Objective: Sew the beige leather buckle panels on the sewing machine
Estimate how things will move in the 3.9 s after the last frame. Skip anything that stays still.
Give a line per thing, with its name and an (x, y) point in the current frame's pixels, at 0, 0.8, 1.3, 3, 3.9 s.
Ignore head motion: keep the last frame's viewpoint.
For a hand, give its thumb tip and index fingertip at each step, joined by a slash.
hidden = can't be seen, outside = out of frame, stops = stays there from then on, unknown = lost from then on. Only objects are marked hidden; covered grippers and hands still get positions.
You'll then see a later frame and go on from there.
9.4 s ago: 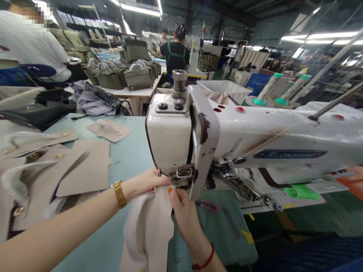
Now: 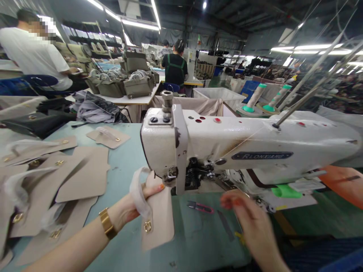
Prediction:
beige leather buckle panel with wrapped handle: (156, 210) (155, 203) (156, 203) (161, 200) (154, 189)
left hand: (163, 186)/(169, 184) (164, 183)/(169, 179) (163, 181)/(168, 176) (169, 188)/(165, 180) (162, 174)/(163, 170)
right hand: (217, 202)/(208, 205) (169, 193)/(172, 207) (169, 191)/(174, 204) (180, 190)/(184, 203) (169, 192)/(167, 204)

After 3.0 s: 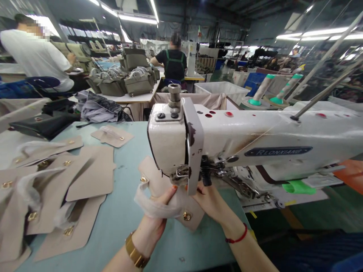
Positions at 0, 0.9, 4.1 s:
beige leather buckle panel with wrapped handle: (169, 198) (162, 187) (150, 191)
left hand: (177, 186)/(171, 178) (168, 172)/(170, 169) (141, 219)/(146, 204)
right hand: (188, 189)/(193, 201) (177, 191)/(174, 202) (179, 190)/(175, 206)

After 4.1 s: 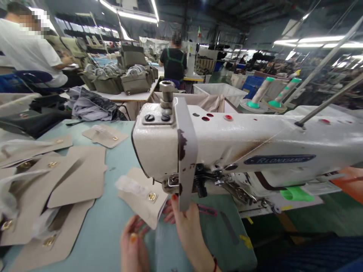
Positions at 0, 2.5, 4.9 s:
beige leather buckle panel with wrapped handle: (142, 196) (141, 185) (139, 243)
left hand: (130, 227)/(137, 210) (154, 200)/(152, 191) (168, 193)/(179, 205)
right hand: (173, 195)/(168, 212) (171, 189)/(163, 205) (182, 207)/(181, 224)

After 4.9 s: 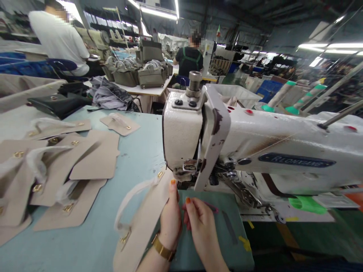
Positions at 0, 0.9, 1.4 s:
beige leather buckle panel with wrapped handle: (145, 223) (150, 215) (165, 229)
right hand: (187, 198)/(184, 214) (173, 184)/(173, 199) (178, 186)/(183, 200)

